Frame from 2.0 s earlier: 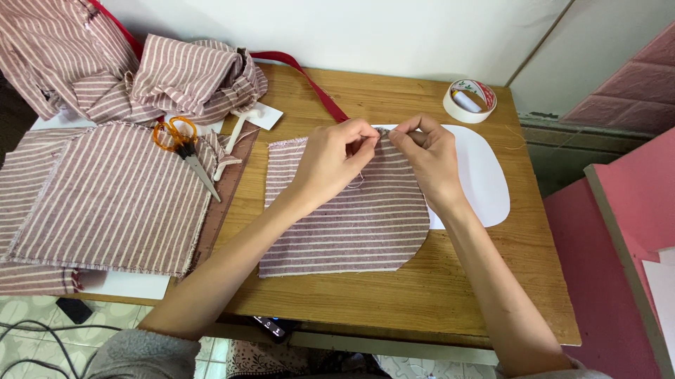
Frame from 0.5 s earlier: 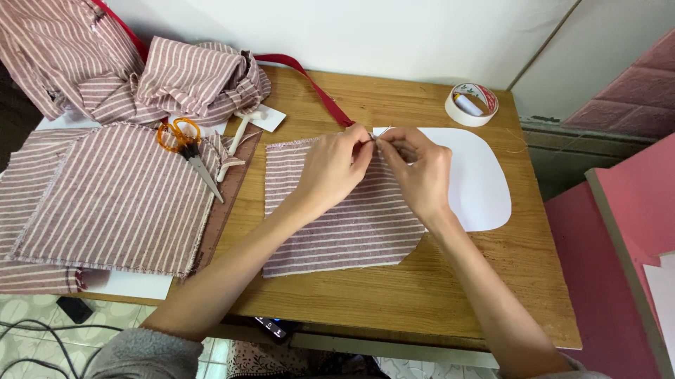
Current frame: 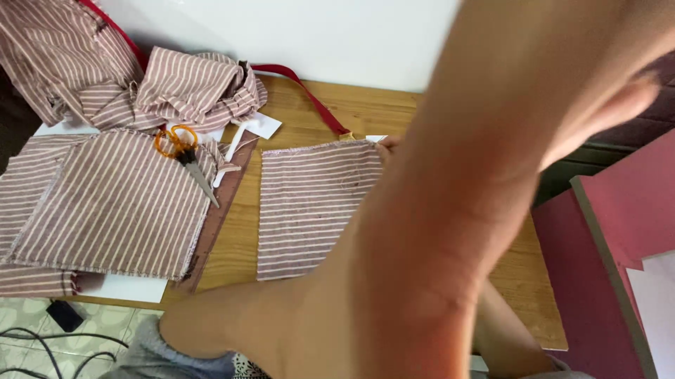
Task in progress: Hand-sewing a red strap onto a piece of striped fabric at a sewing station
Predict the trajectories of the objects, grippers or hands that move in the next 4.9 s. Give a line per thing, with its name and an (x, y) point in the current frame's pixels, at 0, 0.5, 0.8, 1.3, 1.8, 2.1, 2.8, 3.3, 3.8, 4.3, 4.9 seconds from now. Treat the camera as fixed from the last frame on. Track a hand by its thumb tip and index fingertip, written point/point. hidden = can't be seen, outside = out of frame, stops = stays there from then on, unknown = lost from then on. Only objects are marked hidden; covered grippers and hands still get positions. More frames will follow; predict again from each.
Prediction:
striped fabric piece: (322, 208) (327, 204) (351, 201) (290, 179) (340, 207) (340, 207) (334, 208) stops
sewing needle with thread: hidden hidden hidden hidden (378, 132) (366, 130) (377, 133) (332, 76) (361, 114) (362, 93) outside
left hand: (473, 270)/(457, 64) (373, 154)/(374, 87) (394, 154)/(389, 100) (417, 113)/(404, 95) (379, 145)/(366, 160) (365, 125)/(366, 141) (375, 137)/(371, 131) (330, 86)/(338, 92) (359, 117)/(364, 126) (357, 101)/(370, 112) outside/(332, 14)
right hand: (381, 147)/(380, 141) (379, 145)/(380, 142) (382, 146)/(384, 142) (387, 147)/(390, 142) (387, 137)/(391, 136) (381, 140)/(381, 138) (373, 155)/(375, 153) (373, 158)/(375, 158) (375, 154)/(378, 154) (377, 154)/(379, 154) (373, 158)/(373, 158)

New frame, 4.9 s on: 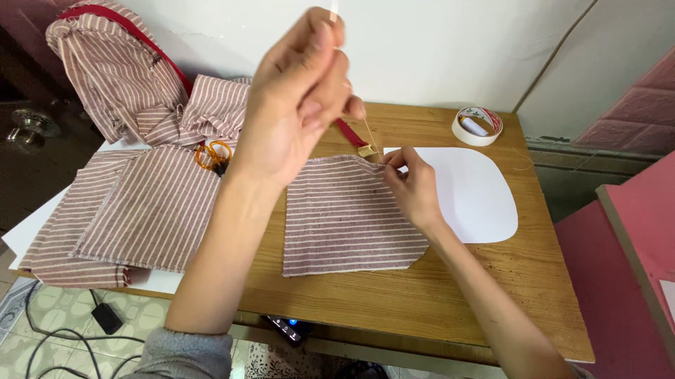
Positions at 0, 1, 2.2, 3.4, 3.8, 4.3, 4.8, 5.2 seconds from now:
striped fabric piece: (352, 217) (356, 256) (363, 253) (362, 253) (363, 254) (367, 244) stops
sewing needle with thread: (334, 11) (353, 162) (371, 171) (372, 171) (373, 173) (366, 140) (376, 161) (375, 162)
left hand: (326, 35)/(342, 46) (346, 165)/(343, 167) (374, 172)/(366, 183) (378, 177)/(373, 177) (376, 180)/(372, 175) (355, 150)/(372, 136) (377, 173)/(373, 176) (373, 172)/(371, 174)
right hand: (390, 172)/(391, 172) (373, 174)/(373, 167) (379, 177)/(377, 169) (375, 168)/(373, 156) (378, 175)/(376, 171) (391, 162)/(390, 161) (394, 157)/(394, 155) (395, 156)/(393, 155)

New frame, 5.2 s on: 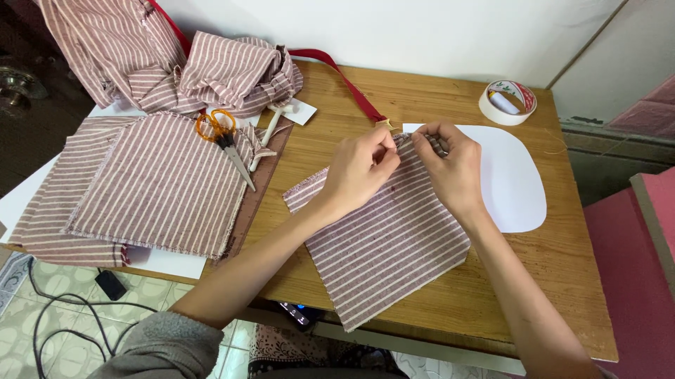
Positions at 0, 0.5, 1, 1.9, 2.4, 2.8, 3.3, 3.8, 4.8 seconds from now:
sewing needle with thread: (397, 142) (392, 131) (371, 99) (374, 30) (395, 146) (395, 146) (391, 142) (385, 125) (309, 2)
left hand: (394, 154)/(391, 156) (397, 151)/(392, 152) (368, 102)/(376, 107) (371, 69)/(383, 45) (389, 153)/(395, 152) (389, 156)/(395, 156) (385, 148)/(389, 154) (380, 134)/(380, 134) (310, 13)/(327, 12)
right hand: (418, 136)/(416, 134) (403, 142)/(403, 141) (387, 159)/(389, 160) (400, 147)/(399, 148) (409, 146)/(408, 142) (409, 146)/(406, 144) (397, 150)/(398, 143) (392, 151)/(390, 144) (402, 155)/(406, 159)

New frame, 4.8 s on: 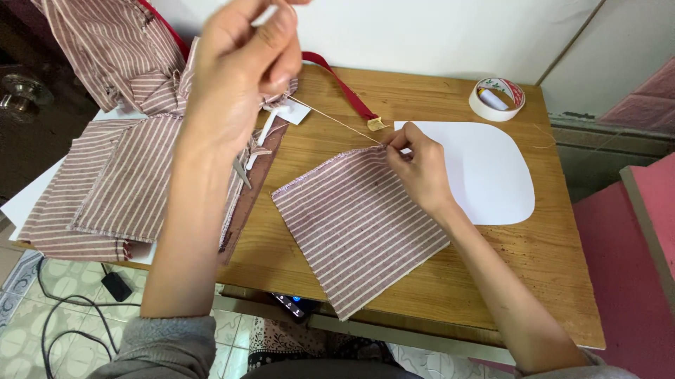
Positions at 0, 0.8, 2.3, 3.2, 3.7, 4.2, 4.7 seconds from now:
sewing needle with thread: (290, 4) (379, 147) (382, 145) (381, 144) stops
left hand: (290, 14)/(309, 14) (374, 153)/(380, 161) (378, 155)/(386, 155) (377, 154)/(385, 154) (376, 153)/(384, 154) (374, 148)/(379, 150) (373, 148)/(382, 169)
right hand: (393, 150)/(396, 154) (394, 140)/(396, 139) (394, 142)/(393, 139) (393, 142)/(392, 140) (392, 143)/(391, 140) (382, 146)/(383, 141) (389, 139)/(388, 134)

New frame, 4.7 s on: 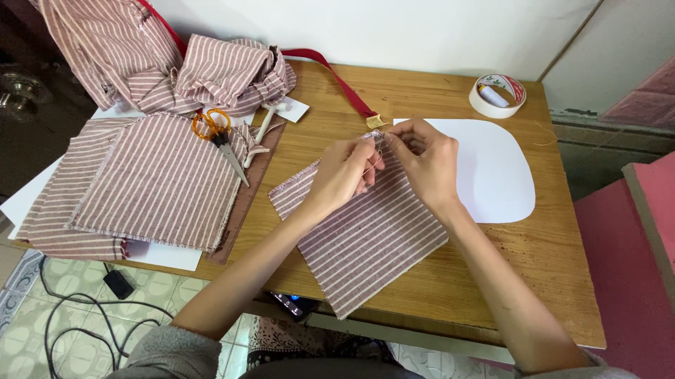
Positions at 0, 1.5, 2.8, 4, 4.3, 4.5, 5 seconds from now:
sewing needle with thread: (376, 141) (377, 147) (329, 34) (374, 144) stops
left hand: (372, 146)/(381, 168) (376, 158)/(378, 172) (329, 48)/(344, 54) (371, 155)/(376, 152) (369, 155)/(376, 152) (371, 155)/(376, 152) (378, 149)/(375, 162)
right hand: (388, 137)/(387, 131) (391, 138)/(392, 137) (394, 150)/(399, 151) (388, 139)/(390, 136) (389, 138)/(390, 136) (387, 140)/(388, 137) (377, 143)/(378, 139)

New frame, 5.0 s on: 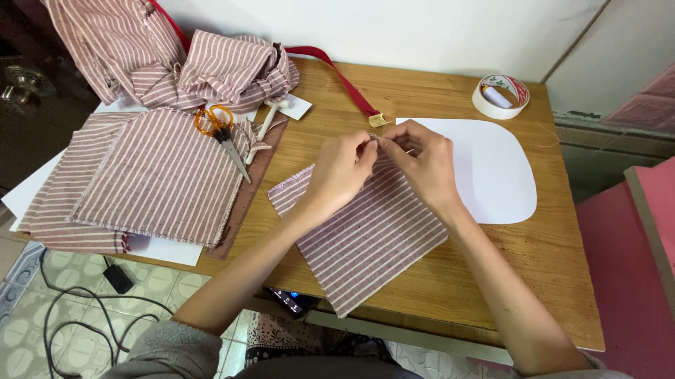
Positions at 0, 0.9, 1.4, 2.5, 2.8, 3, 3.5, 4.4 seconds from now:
sewing needle with thread: (374, 138) (350, 73) (364, 36) (379, 135) (384, 136) (385, 139) (378, 133) (389, 137)
left hand: (380, 148)/(377, 160) (354, 80)/(360, 91) (364, 40)/(372, 62) (385, 144)/(386, 145) (387, 143)/(388, 143) (389, 148)/(389, 146) (377, 137)/(373, 148) (385, 141)/(384, 141)
right hand: (379, 141)/(380, 137) (387, 146)/(394, 148) (390, 149)/(394, 150) (392, 139)/(391, 130) (393, 143)/(391, 133) (391, 145)/(387, 135) (386, 148)/(383, 143) (394, 141)/(394, 139)

